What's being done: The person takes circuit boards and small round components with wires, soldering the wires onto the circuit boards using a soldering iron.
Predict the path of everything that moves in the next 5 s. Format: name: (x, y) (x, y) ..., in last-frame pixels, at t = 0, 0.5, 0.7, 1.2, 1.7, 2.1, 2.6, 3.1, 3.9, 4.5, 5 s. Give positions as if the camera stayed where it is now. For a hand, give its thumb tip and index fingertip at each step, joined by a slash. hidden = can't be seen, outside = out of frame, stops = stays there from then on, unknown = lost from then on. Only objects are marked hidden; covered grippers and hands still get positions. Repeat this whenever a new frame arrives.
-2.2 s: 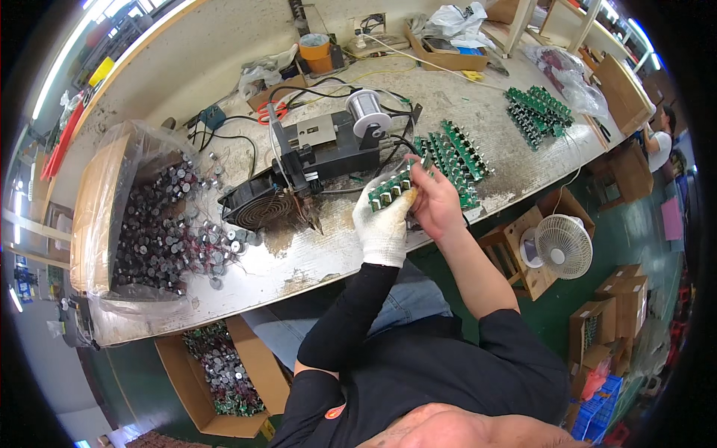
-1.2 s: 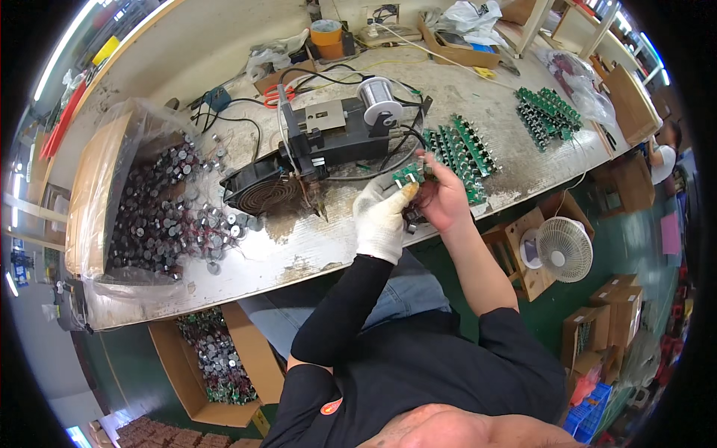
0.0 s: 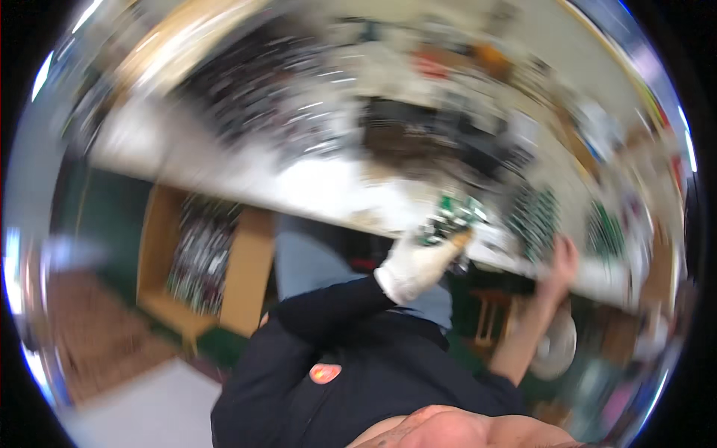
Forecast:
bunch of green circuit boards with wired components: (450, 222) (172, 254) (188, 267) hidden hidden hidden hidden hidden hidden hidden hidden
long green circuit board strip: hidden hidden hidden hidden hidden hidden (469, 224) (446, 238) (431, 238) stops
small round silver component with wires: hidden hidden hidden hidden hidden hidden (341, 184) (366, 192) (373, 190) hidden hidden
left hand: (461, 231)/(464, 233) (168, 247)/(172, 244) (182, 274)/(185, 273) (285, 181)/(272, 173) (299, 154)/(293, 145) (323, 182)/(323, 170) (383, 198)/(383, 195) (412, 212)/(408, 214) (418, 203)/(417, 208) stops
right hand: (559, 238)/(560, 233) (572, 201)/(581, 205) (566, 195)/(580, 197) (565, 221)/(566, 225) (549, 170)/(550, 166) (544, 258)/(548, 253) (474, 247)/(486, 242) (450, 230)/(452, 215) (435, 233)/(442, 214) stops

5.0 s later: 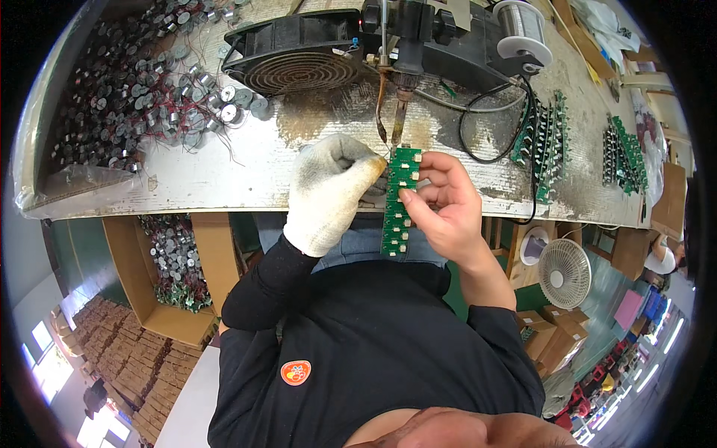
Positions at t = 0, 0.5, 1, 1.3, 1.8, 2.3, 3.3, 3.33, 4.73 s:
long green circuit board strip: (400, 202) (402, 201) (400, 201) (408, 194) (417, 177) (416, 175) (418, 177) (417, 176) (401, 185)
left hand: (375, 159)/(375, 163) (377, 161)/(376, 163) (379, 160)/(378, 165) (381, 150)/(375, 146) (221, 168)/(216, 150) (250, 152)/(241, 130) (264, 161)/(257, 157) (267, 161)/(262, 157) (375, 175)/(376, 173)
right hand: (406, 195)/(415, 162) (405, 196)/(415, 160) (404, 196)/(415, 160) (406, 198)/(424, 151) (418, 175)/(430, 135) (417, 173)/(431, 133) (420, 173)/(434, 135) (419, 175)/(433, 136) (405, 195)/(417, 143)

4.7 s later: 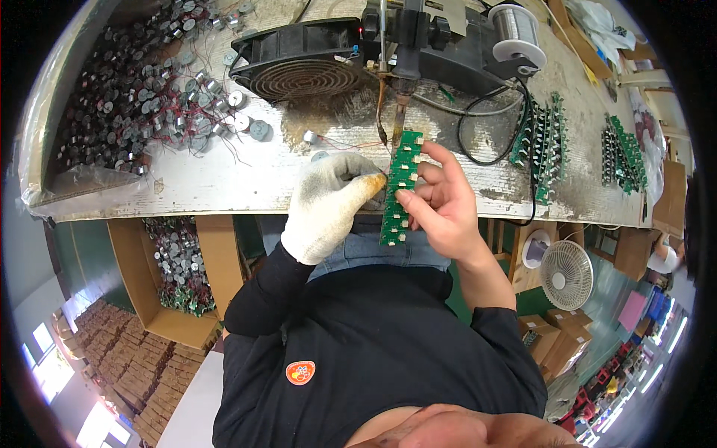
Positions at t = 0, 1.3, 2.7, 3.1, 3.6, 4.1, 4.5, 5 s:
long green circuit board strip: (401, 188) (400, 190) (412, 171) (412, 170) (412, 171) (401, 176) stops
small round silver component with wires: (310, 137) (312, 138) (323, 120) (323, 120) (323, 120) (323, 120) (329, 120) (330, 120)
small round silver component with wires: (260, 130) (260, 130) (260, 130) (283, 151) (313, 178) hidden hidden hidden
left hand: (376, 178)/(377, 177) (376, 164)/(374, 168) (258, 152)/(238, 137) (268, 165)/(260, 157) (301, 160)/(304, 147) (374, 172)/(374, 171) (370, 162)/(376, 166) (367, 158)/(374, 158)
right hand: (406, 197)/(417, 146) (402, 201)/(418, 148) (416, 175)/(431, 131) (417, 174)/(433, 130) (415, 179)/(430, 132) (402, 193)/(421, 138) (403, 191)/(422, 140) unknown

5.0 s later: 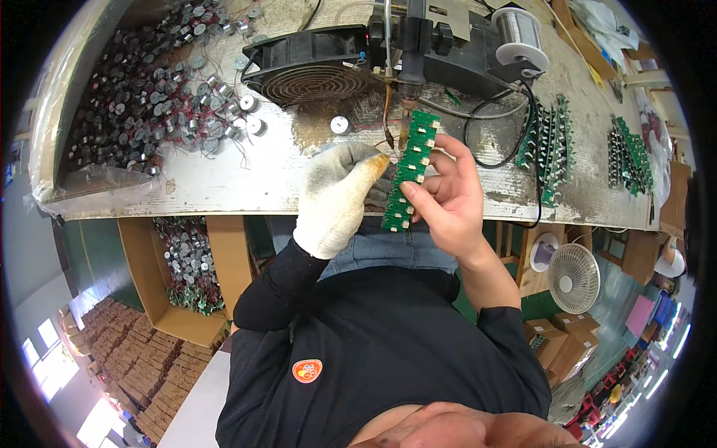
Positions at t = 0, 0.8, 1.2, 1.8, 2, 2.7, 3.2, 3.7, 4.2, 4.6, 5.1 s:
long green circuit board strip: (410, 176) (409, 177) (411, 175) (416, 173) (422, 164) (421, 159) (414, 160) (414, 161) (416, 158) (417, 156) (413, 163)
small round silver component with wires: (327, 150) (329, 148) (332, 147) (336, 146) (333, 144) (333, 144) (333, 144) (334, 142) (335, 140) stops
left hand: (376, 160)/(383, 161) (385, 164)/(386, 169) (388, 162)/(389, 167) (332, 168)/(316, 153) (275, 137)/(253, 124) (263, 155)/(257, 148) (357, 180)/(356, 174) (382, 179)/(379, 174) (382, 169)/(380, 171) (381, 169)/(379, 170) (381, 175)/(379, 175)

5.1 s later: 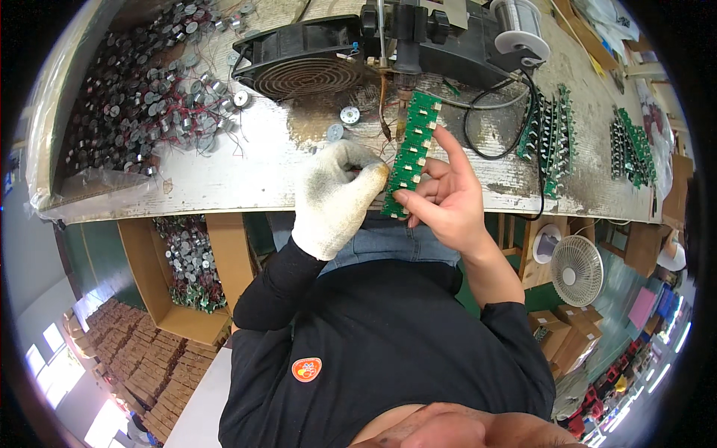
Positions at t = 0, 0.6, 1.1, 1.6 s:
long green circuit board strip: (411, 155) (412, 153) (409, 158) (403, 167)
right hand: (404, 197)/(430, 126) (403, 195)/(431, 124) (402, 199)/(429, 129) (435, 418)/(419, 438)

